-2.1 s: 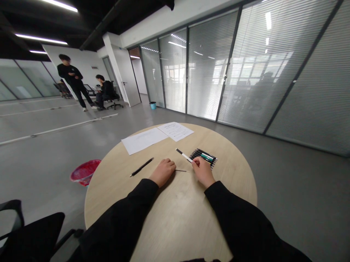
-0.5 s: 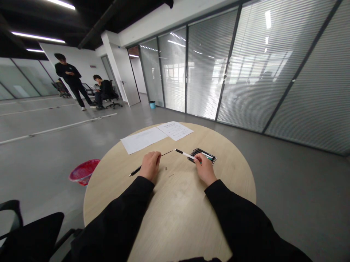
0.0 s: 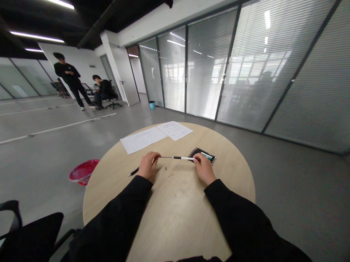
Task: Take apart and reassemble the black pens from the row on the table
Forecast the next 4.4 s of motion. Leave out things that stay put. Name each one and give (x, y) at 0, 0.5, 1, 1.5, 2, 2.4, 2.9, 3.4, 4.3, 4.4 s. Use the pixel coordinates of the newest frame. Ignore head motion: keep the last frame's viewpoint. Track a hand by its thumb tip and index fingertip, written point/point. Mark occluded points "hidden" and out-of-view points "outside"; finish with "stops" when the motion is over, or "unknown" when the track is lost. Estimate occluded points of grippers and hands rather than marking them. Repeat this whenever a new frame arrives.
white pen with black grip: (184, 158) (181, 159) (180, 161) (178, 164) (178, 163) (177, 163) (177, 165) (180, 160) stops
left hand: (158, 158)/(161, 158) (165, 162)/(165, 156) (165, 161)/(165, 163) (165, 160)/(164, 162) (166, 161)/(165, 161) (165, 161)/(165, 162) (166, 160)/(165, 162) (168, 164)/(168, 162) (172, 172)/(171, 176) (172, 172)/(171, 176)
right hand: (195, 159)/(193, 160) (192, 161)/(190, 161) (191, 162)/(190, 162) (189, 167)/(185, 166) (188, 167)/(184, 167) (188, 167)/(184, 167) (187, 170)/(183, 170) (190, 165)/(186, 165) stops

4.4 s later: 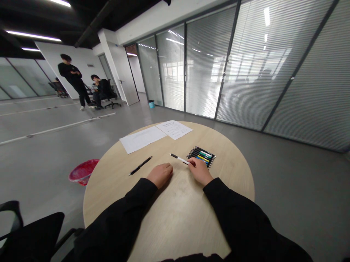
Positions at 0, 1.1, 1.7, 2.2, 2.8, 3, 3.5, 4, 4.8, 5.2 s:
white pen with black grip: (180, 159) (177, 161) (177, 162) (177, 163) (177, 162) (177, 162) (176, 163) (176, 165) (177, 164) (178, 162)
left hand: (172, 172)/(171, 175) (163, 156)/(161, 157) (164, 158)/(163, 159) (164, 160)/(164, 160) (165, 160)/(164, 160) (165, 159)/(163, 161) (166, 159)/(164, 161) (167, 159)/(165, 163) (161, 160)/(164, 161) (168, 167)/(164, 169)

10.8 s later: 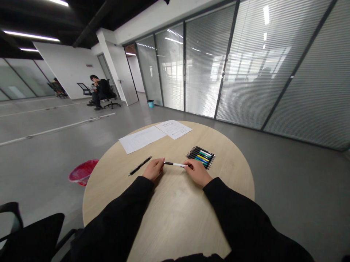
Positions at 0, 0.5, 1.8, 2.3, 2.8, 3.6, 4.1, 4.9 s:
metal pen tip cone: (164, 162) (164, 162) hidden (164, 163) (164, 163) (164, 162) (164, 158) (163, 152)
left hand: (165, 158)/(161, 170) (166, 161)/(164, 167) (167, 162)/(165, 165) (166, 159)/(162, 169) (168, 162)/(165, 165) (167, 159)/(163, 168) (167, 159)/(163, 167) (167, 157)/(167, 158)
right hand: (186, 167)/(183, 168) (186, 167)/(183, 168) (186, 166)/(183, 168) (186, 166)/(183, 168) (186, 166)/(184, 168) (186, 166)/(183, 167) (185, 167)/(182, 168) (176, 177)/(170, 166)

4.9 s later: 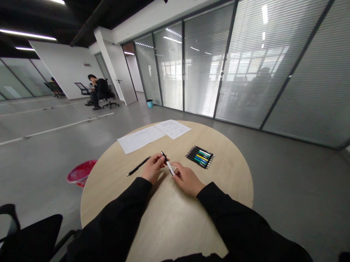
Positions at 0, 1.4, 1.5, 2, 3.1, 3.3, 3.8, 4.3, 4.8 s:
white pen with black grip: (168, 165) (167, 164) (168, 165) (168, 165) (168, 165) (168, 165) (167, 164) (170, 162) (181, 167)
black pen push button: hidden (170, 181) (170, 181) (171, 183) hidden hidden hidden (182, 167) (194, 171)
left hand: (165, 157)/(166, 158) (167, 159)/(169, 159) (167, 159)/(169, 159) (167, 159)/(169, 160) (168, 160)/(170, 160) (168, 160)/(170, 160) (166, 158)/(165, 160) (165, 159)/(163, 160) (172, 165)/(171, 165)
right hand: (174, 177)/(169, 166) (171, 183)/(165, 180) (171, 183)/(166, 181) (171, 185)/(167, 183) (171, 184)/(169, 184) (171, 184)/(169, 184) (176, 178)/(172, 179) (182, 171)/(180, 168) (194, 173)/(194, 173)

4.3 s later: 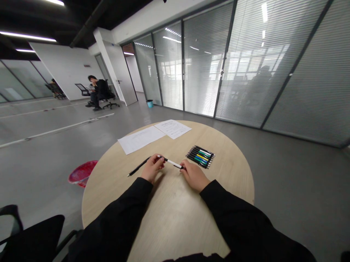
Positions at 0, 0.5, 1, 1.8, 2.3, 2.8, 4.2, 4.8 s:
white pen with black grip: (171, 162) (182, 167) (191, 166) (196, 164) (196, 164) (196, 164) (196, 164) hidden
black pen push button: (182, 167) (194, 171) (202, 170) hidden hidden hidden hidden hidden
black pen: (139, 167) (139, 167) (139, 167) (139, 167) (139, 167) (139, 167) (164, 162) (173, 159)
left hand: (165, 159)/(164, 160) (172, 165)/(172, 165) (182, 162)/(182, 162) (178, 167)/(179, 166) (178, 167)/(179, 166) (176, 167)/(178, 166) (166, 156)/(164, 156) (165, 158)/(163, 159)
right hand: (182, 171)/(181, 168) (195, 173)/(195, 173) (205, 171)/(203, 172) (210, 170)/(210, 173) (209, 169)/(210, 173) (209, 170)/(209, 170) (174, 172)/(172, 165) (183, 161)/(181, 160)

